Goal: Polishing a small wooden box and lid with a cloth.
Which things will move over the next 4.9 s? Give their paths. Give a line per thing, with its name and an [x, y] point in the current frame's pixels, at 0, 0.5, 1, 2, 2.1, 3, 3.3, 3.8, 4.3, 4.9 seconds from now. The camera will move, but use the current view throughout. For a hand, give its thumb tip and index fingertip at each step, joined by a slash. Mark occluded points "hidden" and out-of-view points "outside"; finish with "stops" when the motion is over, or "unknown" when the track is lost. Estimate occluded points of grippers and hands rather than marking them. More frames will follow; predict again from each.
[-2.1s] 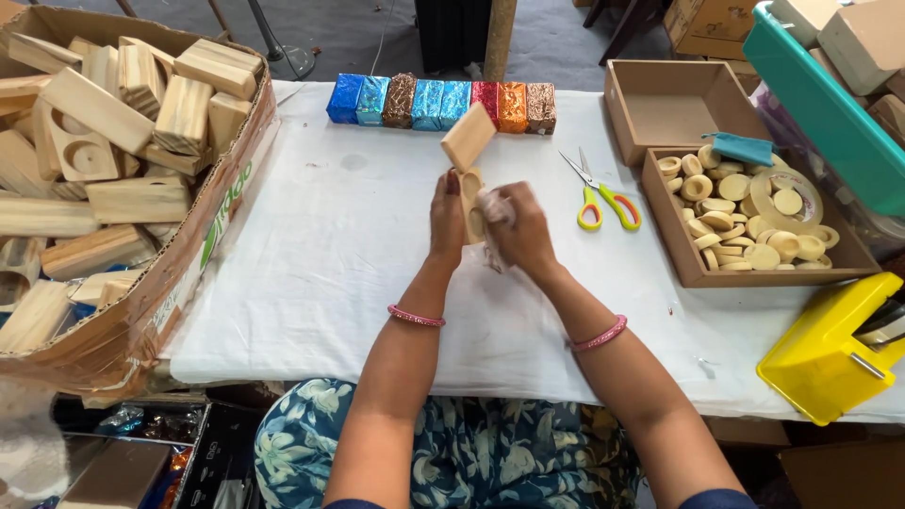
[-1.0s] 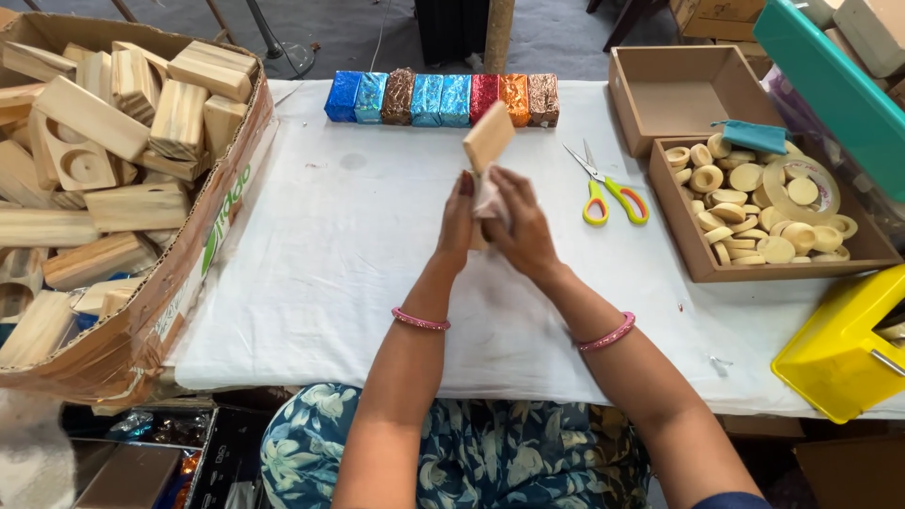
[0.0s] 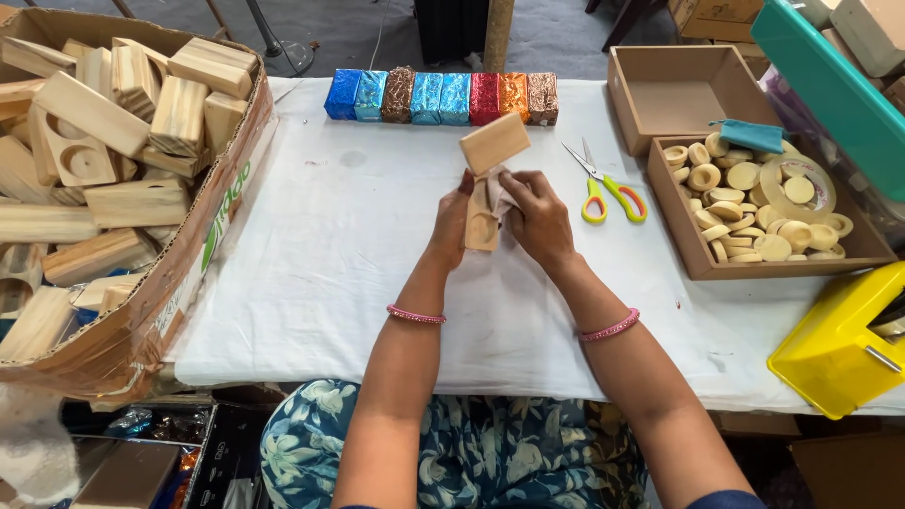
small wooden box with swivel lid: [484, 198] [473, 191] [448, 181] [450, 186] [467, 190] [479, 196] [467, 191] [462, 187] [461, 188] [437, 181]
pale pink cloth: [499, 195] [495, 211] [458, 239] [478, 210] [484, 191] [504, 183] [480, 211] [481, 211] [486, 211] [472, 243]
left hand: [466, 172]/[490, 180] [451, 171]/[473, 171] [417, 170]/[445, 167] [423, 174]/[445, 168] [440, 176]/[458, 170] [453, 175]/[479, 174] [452, 173]/[469, 171] [446, 170]/[460, 169] [446, 171]/[459, 171] [415, 171]/[425, 161]
right hand: [515, 203]/[499, 177] [496, 214]/[486, 192] [471, 247]/[457, 237] [492, 223]/[480, 194] [499, 211]/[493, 169] [510, 203]/[505, 174] [488, 224]/[477, 202] [490, 214]/[476, 202] [495, 217]/[478, 199] [484, 241]/[469, 230]

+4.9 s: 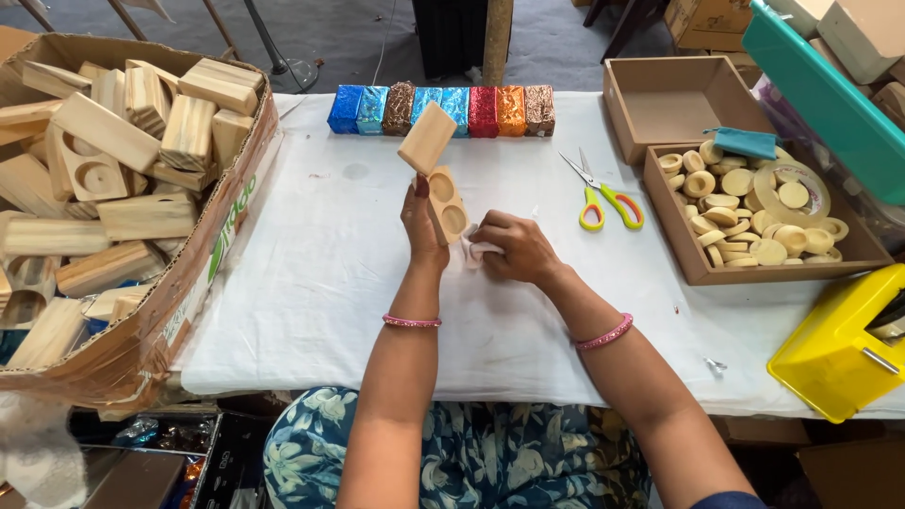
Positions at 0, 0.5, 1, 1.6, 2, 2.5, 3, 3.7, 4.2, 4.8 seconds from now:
small wooden box with swivel lid: [443, 189] [489, 207] [485, 198] [456, 193] [438, 193] [449, 194] [491, 218] [489, 205] [477, 201] [469, 202]
pale pink cloth: [478, 249] [506, 208] [484, 219] [502, 209] [474, 237] [472, 230] [518, 213] [506, 229] [491, 232] [503, 231]
left hand: [421, 180]/[431, 170] [478, 187]/[493, 188] [466, 184]/[486, 185] [422, 180]/[454, 177] [419, 178]/[432, 179] [441, 186]/[450, 179] [510, 237]/[498, 194] [510, 235]/[482, 189] [499, 218]/[477, 189] [469, 217]/[473, 182]
right hand: [489, 247]/[475, 236] [507, 212]/[503, 185] [491, 228]/[479, 210] [507, 207]/[508, 182] [480, 238]/[465, 215] [487, 239]/[467, 216] [524, 212]/[508, 195] [506, 220]/[497, 212] [497, 221]/[484, 211] [507, 220]/[496, 203]

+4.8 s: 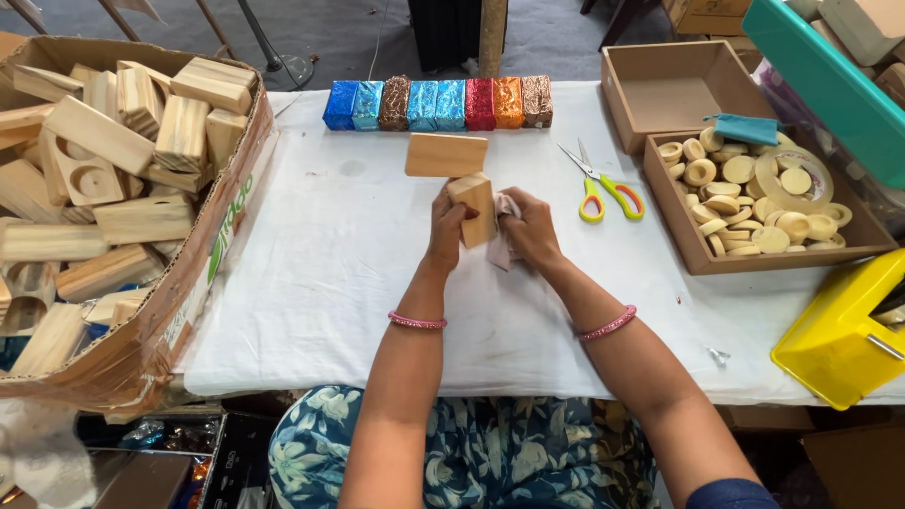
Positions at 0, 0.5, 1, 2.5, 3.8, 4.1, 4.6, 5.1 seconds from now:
small wooden box with swivel lid: [470, 198] [462, 193] [464, 194] [455, 187] [478, 191] [489, 206] [493, 221] [486, 222]
pale pink cloth: [503, 226] [483, 207] [479, 196] [482, 224] [505, 230] [513, 184] [514, 185] [525, 181]
left hand: [469, 212]/[473, 178] [465, 189]/[465, 170] [440, 179]/[474, 174] [452, 180]/[446, 165] [465, 182]/[478, 166] [476, 185]/[483, 161] [492, 193]/[499, 173] [483, 188]/[492, 172]
right hand: [508, 216]/[496, 198] [489, 218]/[484, 188] [479, 222]/[469, 194] [475, 236]/[475, 214] [503, 208]/[501, 193] [517, 190]/[523, 161] [509, 195]/[510, 155] [511, 201]/[493, 162]

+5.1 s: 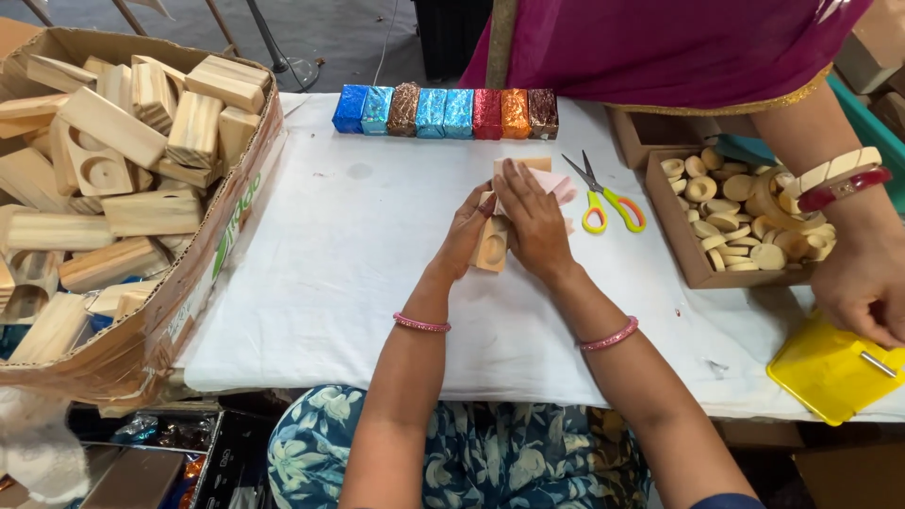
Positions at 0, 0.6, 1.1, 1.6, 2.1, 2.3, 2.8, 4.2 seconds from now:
small wooden box with swivel lid: [493, 229] [483, 199] [475, 200] [470, 198] [459, 196] [469, 198] [484, 211] [479, 198]
pale pink cloth: [534, 189] [501, 218] [503, 222] [496, 239] [482, 235] [486, 258] [496, 212] [481, 211]
left hand: [491, 195]/[500, 180] [466, 184]/[474, 169] [472, 184]/[472, 166] [458, 182]/[461, 165] [440, 181]/[456, 167] [475, 187]/[460, 173] [477, 188]/[493, 194] [468, 187]/[482, 183]
right hand: [519, 208]/[503, 170] [500, 231]/[486, 206] [509, 218]/[504, 202] [494, 236]/[489, 223] [485, 250]/[461, 236] [493, 258]/[475, 259] [501, 228]/[490, 207] [481, 237]/[473, 207]

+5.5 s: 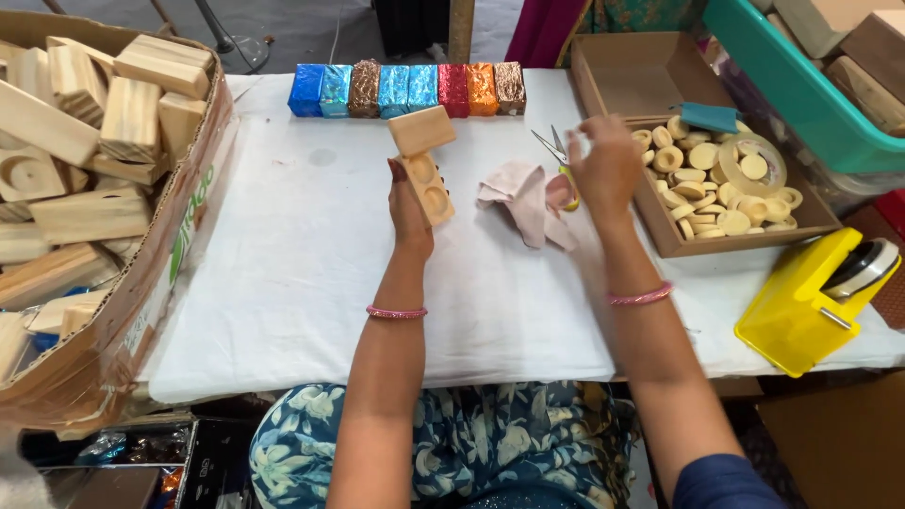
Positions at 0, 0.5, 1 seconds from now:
right hand: [569, 137]/[580, 133] [687, 154]/[688, 139] [685, 185]/[681, 171]

